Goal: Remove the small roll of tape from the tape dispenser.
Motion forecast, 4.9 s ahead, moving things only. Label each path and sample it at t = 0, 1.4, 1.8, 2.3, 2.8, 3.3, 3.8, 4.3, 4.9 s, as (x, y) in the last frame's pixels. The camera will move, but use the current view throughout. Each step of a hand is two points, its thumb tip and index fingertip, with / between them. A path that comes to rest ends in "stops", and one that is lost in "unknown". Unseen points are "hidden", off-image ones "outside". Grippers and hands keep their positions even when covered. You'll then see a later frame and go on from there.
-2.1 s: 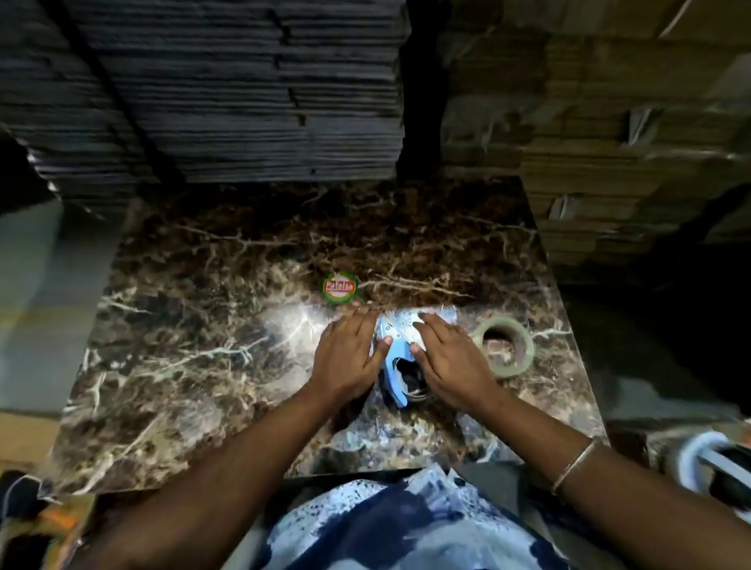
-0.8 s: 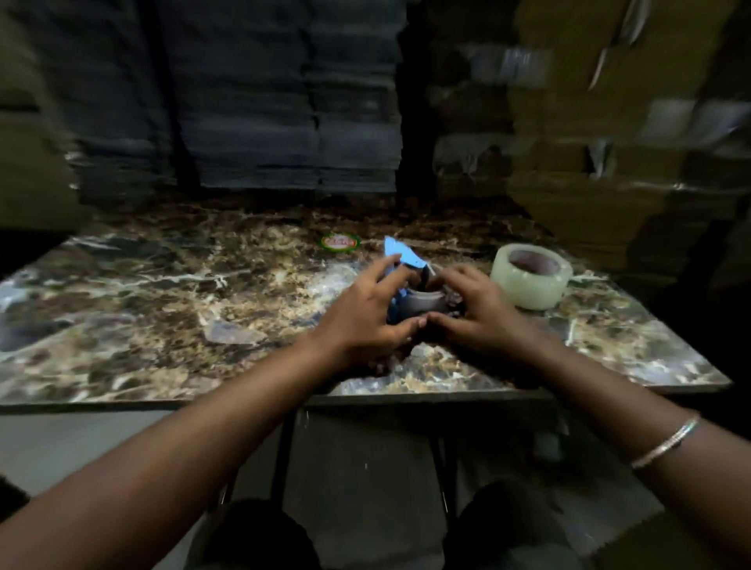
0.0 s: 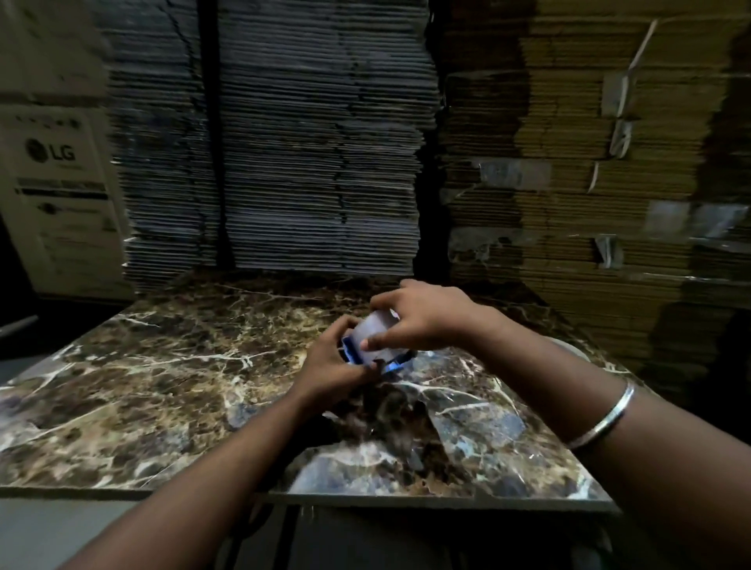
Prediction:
blue tape dispenser: (371, 357) (362, 359) (378, 356) (387, 356) (388, 363) (383, 362) stops
small whitish tape roll: (378, 335) (372, 334) (394, 320) (406, 320) (394, 321) (384, 318) (387, 317) (407, 318) (433, 316)
left hand: (383, 365)/(369, 338) (361, 376)/(364, 335) (368, 381)/(358, 338) (374, 379)/(365, 336) (369, 347)/(376, 340) (370, 330)/(375, 321) (370, 325)/(382, 320) (378, 334)/(381, 318) (352, 335)/(357, 321)
right hand: (359, 339)/(368, 309) (382, 345)/(383, 312) (407, 322)/(416, 313) (423, 320)/(423, 326) (408, 307)/(404, 300) (398, 313)/(393, 295) (388, 327)/(390, 293) (407, 323)/(406, 301) (417, 318)/(460, 288)

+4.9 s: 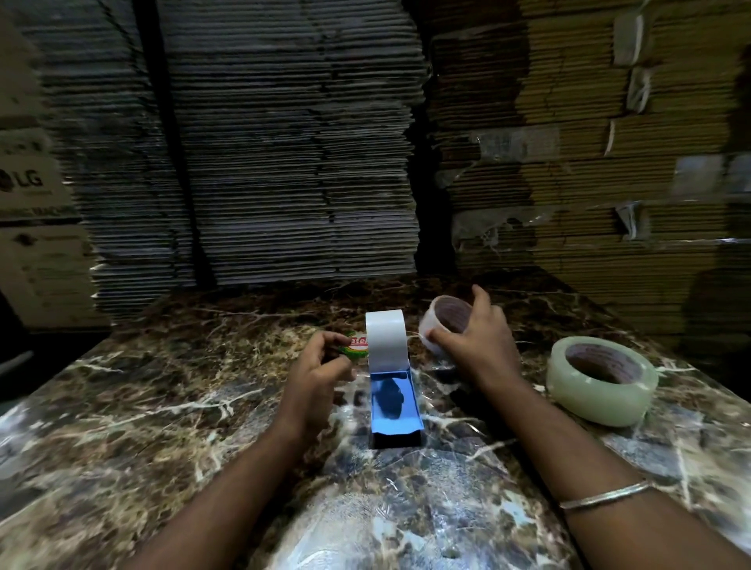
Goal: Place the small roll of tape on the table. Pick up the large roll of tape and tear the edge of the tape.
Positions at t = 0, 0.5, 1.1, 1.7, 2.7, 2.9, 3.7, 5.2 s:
blue tape dispenser: (392, 388) (393, 389) (393, 388) (379, 382) stops
large clear yellowish tape roll: (602, 378) (602, 378) (602, 378) (602, 378) (602, 378) (602, 378) (602, 378) (539, 347)
left hand: (350, 365)/(354, 345) (392, 400)/(369, 360) (390, 416)/(370, 359) (350, 383)/(352, 373) (365, 407)/(355, 370) (363, 408)/(352, 367) (308, 352)/(299, 303) (523, 333)/(537, 350)
right hand: (428, 331)/(474, 287) (424, 335)/(459, 291) (415, 369)/(395, 333) (401, 378)/(404, 349) (408, 402)/(405, 370) (406, 404)/(404, 369) (432, 384)/(412, 341) (552, 343)/(550, 344)

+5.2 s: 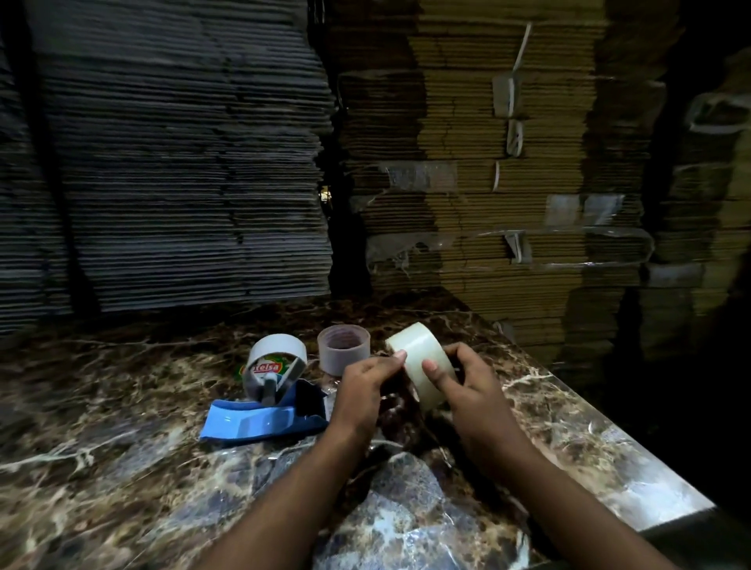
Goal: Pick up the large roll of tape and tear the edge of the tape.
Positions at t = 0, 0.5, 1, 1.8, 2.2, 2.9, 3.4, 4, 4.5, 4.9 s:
large clear yellowish tape roll: (421, 365) (410, 374) (412, 381) (411, 380) (412, 381) (413, 382) (410, 381) stops
left hand: (404, 353)/(417, 369) (410, 371)/(416, 363) (413, 361)/(420, 369) (422, 373)/(421, 365) (421, 371)/(424, 366) (425, 369)/(422, 370) (418, 360)/(419, 365) (418, 365)/(419, 367) (406, 345)/(411, 386) (408, 350)/(413, 388)
right hand: (426, 362)/(426, 363) (414, 392)/(415, 380) (423, 373)/(426, 381) (410, 333)/(415, 336) (407, 327)/(408, 330) (412, 336)/(408, 332) (414, 321)/(411, 316) (411, 313)/(410, 311) (413, 318)/(414, 319) (420, 325)/(414, 313)

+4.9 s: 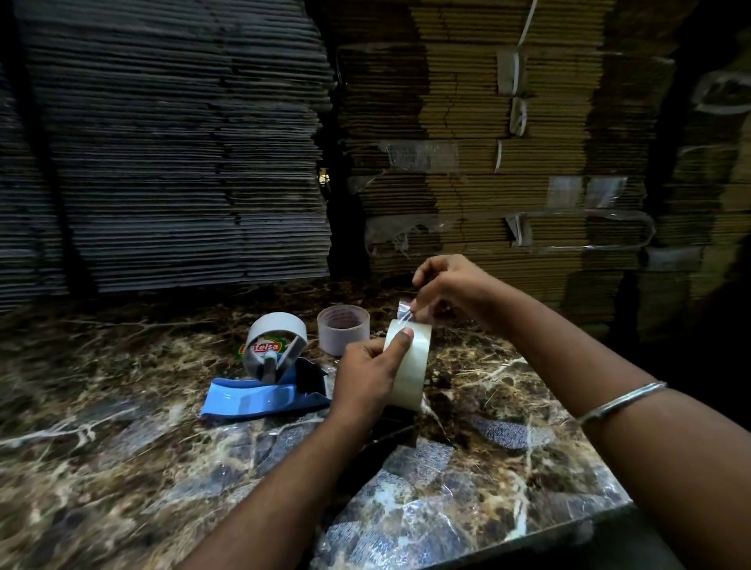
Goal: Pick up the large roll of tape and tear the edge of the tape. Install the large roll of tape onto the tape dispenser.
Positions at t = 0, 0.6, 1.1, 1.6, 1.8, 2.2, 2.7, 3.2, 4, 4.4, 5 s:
blue tape dispenser: (266, 388) (266, 388) (266, 388) (266, 388) (266, 388) (266, 388) (266, 388) (266, 388) (270, 392) (268, 395) (231, 407)
large clear yellowish tape roll: (407, 364) (406, 364) (405, 365) (405, 367) (403, 368) (391, 357) (390, 323) (357, 324) (338, 336) (337, 339) (276, 347)
left hand: (409, 328)/(413, 366) (407, 325)/(412, 363) (404, 325)/(417, 354) (397, 323)/(413, 358) (399, 324)/(413, 354) (381, 318)/(404, 336) (323, 317)/(341, 306) (251, 314)/(265, 314) (246, 328)/(270, 335) (236, 336)/(270, 340) (219, 313)/(252, 324)
right hand: (421, 304)/(415, 291) (422, 317)/(433, 320) (410, 329)/(416, 332) (411, 329)/(418, 332) (409, 328)/(416, 330) (381, 367)/(403, 312) (407, 307)/(377, 309) (374, 305)/(351, 302) (359, 319)/(333, 316) (343, 323)/(331, 312) (228, 373)/(317, 322)

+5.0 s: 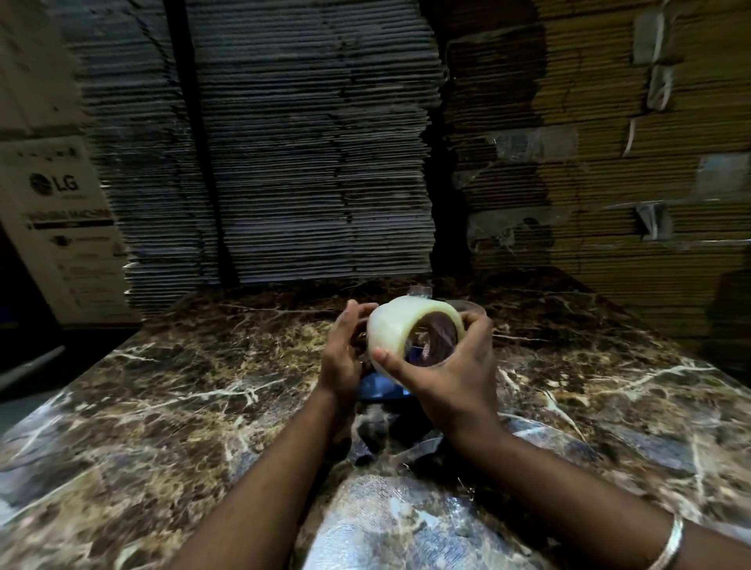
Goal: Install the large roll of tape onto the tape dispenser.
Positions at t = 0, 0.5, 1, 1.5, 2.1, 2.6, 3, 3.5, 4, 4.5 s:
blue tape dispenser: (385, 385) (384, 384) (391, 383) (395, 382) (397, 386) (404, 400) (404, 399) (404, 399) (402, 396) (408, 398)
large clear yellowish tape roll: (415, 335) (407, 339) (397, 346) (394, 342) (391, 340) (398, 349) stops
left hand: (360, 301)/(383, 313) (377, 337)/(377, 306) (373, 327)/(379, 309) (381, 356)/(379, 311) (372, 341)/(371, 314) (374, 344)/(381, 318) (375, 348)/(377, 321) (382, 344)/(378, 313) (384, 335)/(382, 309) (376, 341)/(384, 308)
right hand: (376, 355)/(451, 314) (366, 365)/(437, 313) (367, 392)/(425, 323) (374, 378)/(427, 319) (409, 332)/(424, 295) (421, 338)/(411, 318) (416, 339)/(415, 304) (417, 342)/(429, 299) (414, 347)/(424, 352) (413, 358)/(427, 368)

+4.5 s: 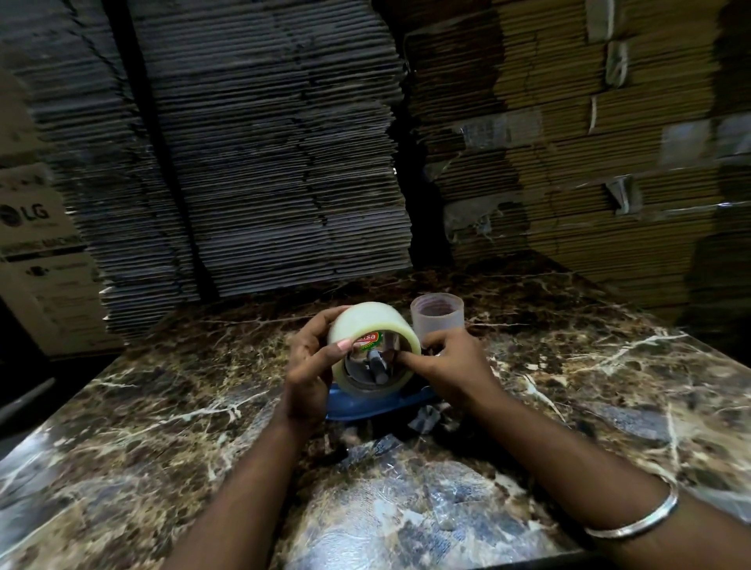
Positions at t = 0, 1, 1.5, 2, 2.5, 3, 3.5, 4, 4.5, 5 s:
blue tape dispenser: (375, 400) (378, 400) (378, 399) (378, 400) (380, 400) (380, 400) (380, 400) (382, 402) (390, 405) (391, 409)
left hand: (347, 344)/(355, 310) (334, 337)/(355, 310) (332, 336)/(353, 314) (347, 328)/(368, 324) (351, 332)/(363, 321) (348, 334)/(367, 324) (333, 334)/(353, 326) (346, 327)/(367, 329) (350, 322)/(372, 325) (339, 312)/(383, 327)
right hand: (389, 357)/(405, 365) (407, 325)/(418, 349) (415, 349)/(412, 352) (421, 357)/(412, 354) (419, 350)/(417, 351) (424, 369)/(426, 366) (441, 366)/(439, 365) (445, 367)/(441, 364) (443, 353)/(446, 354) (445, 353)/(438, 354)

